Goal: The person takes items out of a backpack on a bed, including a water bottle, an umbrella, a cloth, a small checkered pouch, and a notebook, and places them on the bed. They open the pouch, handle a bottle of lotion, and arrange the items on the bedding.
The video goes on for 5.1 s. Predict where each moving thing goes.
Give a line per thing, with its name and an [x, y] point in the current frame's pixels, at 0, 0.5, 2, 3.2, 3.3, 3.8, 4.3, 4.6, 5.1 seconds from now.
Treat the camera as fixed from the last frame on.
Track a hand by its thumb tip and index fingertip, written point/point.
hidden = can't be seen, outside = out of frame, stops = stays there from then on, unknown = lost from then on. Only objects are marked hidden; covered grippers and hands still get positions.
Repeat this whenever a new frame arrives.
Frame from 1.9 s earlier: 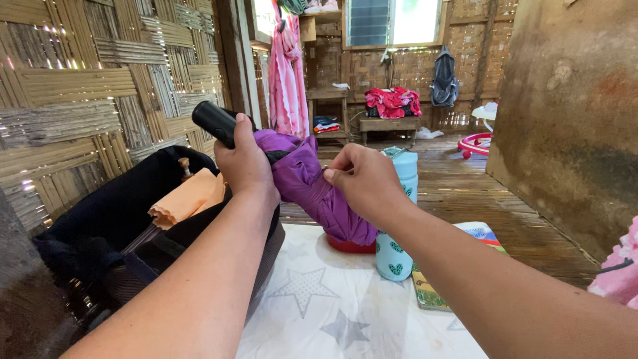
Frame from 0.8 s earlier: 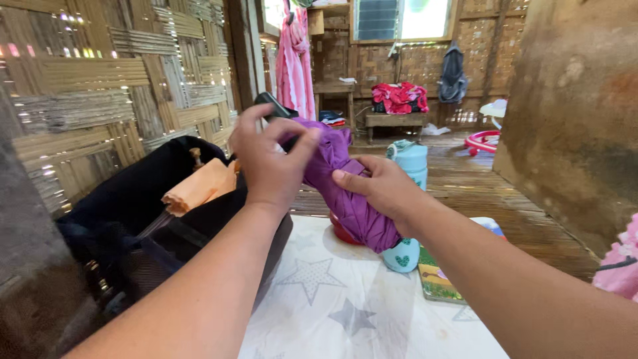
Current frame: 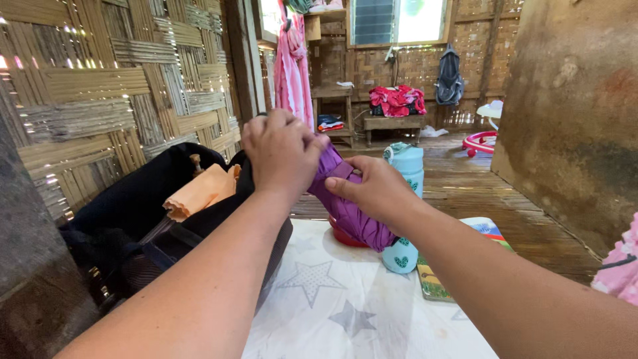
purple folding umbrella: [332, 182] [339, 187] [325, 178] [333, 168] [330, 171] [325, 174] [319, 172] [323, 190] [323, 187]
left hand: [326, 143]/[311, 145] [333, 168]/[341, 148] [303, 109]/[313, 120] [313, 116]/[316, 118] [313, 118]/[311, 119] [304, 118]/[297, 123] [295, 110]/[300, 118] [322, 144]/[314, 139] [304, 137]/[306, 138]
right hand: [329, 186]/[338, 175] [341, 193]/[349, 170] [342, 118]/[340, 123] [337, 130]/[345, 131] [337, 132]/[346, 128] [333, 147]/[334, 147] [322, 140]/[328, 139] [320, 157]/[326, 156] [328, 161]/[327, 157]

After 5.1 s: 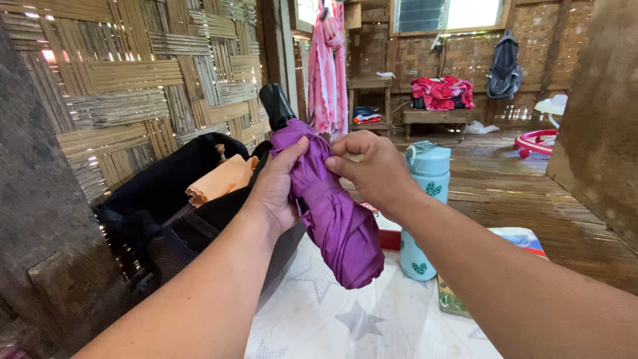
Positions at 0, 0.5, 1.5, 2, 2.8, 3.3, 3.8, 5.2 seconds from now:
purple folding umbrella: [321, 191] [329, 199] [476, 255] [523, 342] [535, 357] [520, 347] stops
dark fabric bag: [184, 221] [184, 221] [184, 221] [184, 221] [184, 221] [184, 221] [184, 221] [199, 226]
left hand: [303, 136]/[309, 136] [323, 131]/[317, 136] [379, 164]/[374, 173] [487, 351]/[462, 311] outside/[546, 308] [565, 327]/[533, 291] [556, 303]/[530, 257] [189, 176]/[193, 161]
right hand: [329, 163]/[329, 158] [333, 158]/[334, 161] [510, 298]/[462, 238] outside/[526, 316] outside/[566, 306] [576, 326]/[567, 286] [569, 271]/[581, 237] [235, 181]/[226, 147]

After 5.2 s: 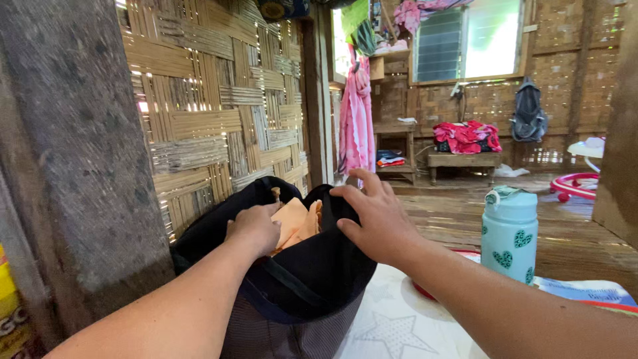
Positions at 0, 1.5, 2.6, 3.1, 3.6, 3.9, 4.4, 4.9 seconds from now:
peach cloth: [294, 223] [435, 197] [438, 316] outside outside [424, 355] [433, 352] outside
dark fabric bag: [294, 274] [282, 282] stops
left hand: [280, 220]/[280, 204] [433, 162]/[425, 151] [448, 241]/[445, 248] [439, 343]/[446, 339] outside outside [418, 349]/[416, 343] outside/[419, 334]
right hand: [343, 227]/[336, 192] [491, 177]/[483, 141] [520, 292]/[503, 260] outside outside outside [479, 333]/[475, 316] [491, 354]/[487, 326]

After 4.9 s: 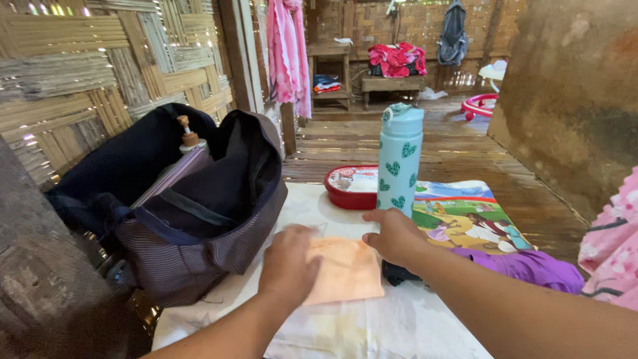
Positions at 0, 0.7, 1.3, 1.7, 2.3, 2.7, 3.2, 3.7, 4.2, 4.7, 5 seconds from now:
peach cloth: [341, 269] [351, 213] [447, 243] [498, 264] [457, 245] [352, 268] [334, 305] [342, 311] [343, 295] [335, 259] [345, 244]
left hand: [317, 260]/[313, 234] [350, 209]/[344, 204] [457, 216]/[459, 218] [531, 261]/[524, 240] [452, 221]/[448, 212] [332, 236]/[328, 235] [327, 285]/[323, 266] [352, 281]/[348, 271] [338, 271]/[339, 260] [331, 230]/[338, 220] [344, 212]/[347, 206]
right hand: [366, 240]/[368, 220] [416, 226]/[415, 212] [483, 217]/[478, 209] [553, 257]/[534, 239] [516, 245]/[497, 228] [388, 253]/[385, 237] [372, 271]/[365, 254] [424, 290]/[415, 260] [428, 285]/[418, 257] [422, 244]/[422, 218] [432, 238]/[438, 214]

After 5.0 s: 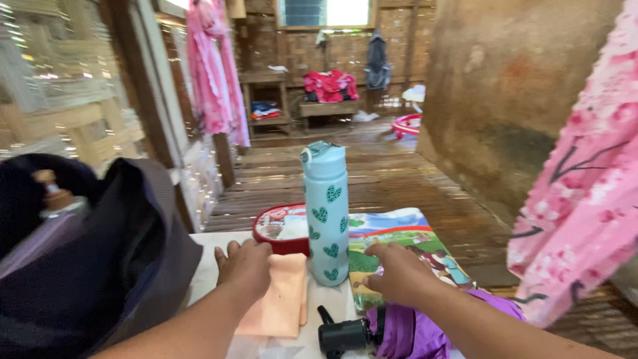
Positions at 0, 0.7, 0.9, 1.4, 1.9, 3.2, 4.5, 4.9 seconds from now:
peach cloth: [276, 296] [270, 277] [272, 277] [266, 277] stops
dark fabric bag: [80, 264] [80, 264] [80, 264] [80, 264] [80, 264] [21, 300] [71, 295] [79, 291]
left hand: [266, 263]/[271, 254] [299, 308]/[288, 272] [304, 310]/[289, 272] [308, 292]/[293, 255] [307, 254]/[281, 201] [73, 293]/[10, 231] [73, 289]/[4, 238] [80, 312]/[15, 244]
right hand: [366, 283]/[370, 252] [359, 277]/[366, 246] [365, 281]/[373, 249] [372, 278]/[376, 222] [328, 275]/[334, 211] [90, 292]/[130, 230] [99, 292]/[117, 234] [107, 302]/[137, 255]

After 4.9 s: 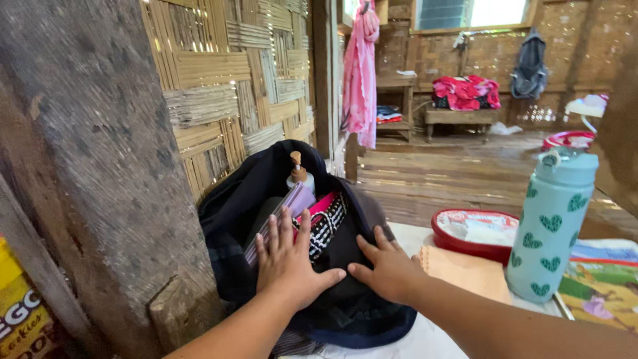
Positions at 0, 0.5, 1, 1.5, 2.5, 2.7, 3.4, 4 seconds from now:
lotion pump bottle: [300, 182] [300, 182] [298, 163] [340, 172] [455, 194] [464, 201] [444, 193] [434, 213]
dark fabric bag: [314, 254] [312, 252] [303, 250] [304, 250] [270, 233] stops
left hand: [341, 272]/[301, 208] [334, 188]/[305, 153] [333, 178]/[307, 151] [329, 146]/[324, 117] [442, 148]/[444, 152] [507, 172]/[475, 151] [475, 162]/[450, 142] [469, 183]/[437, 169]
right hand: [349, 270]/[360, 236] [371, 220]/[372, 188] [379, 210]/[376, 180] [380, 214]/[377, 180] [461, 178]/[459, 155] [468, 202]/[476, 157] [486, 244]/[479, 219] [497, 289]/[482, 262]

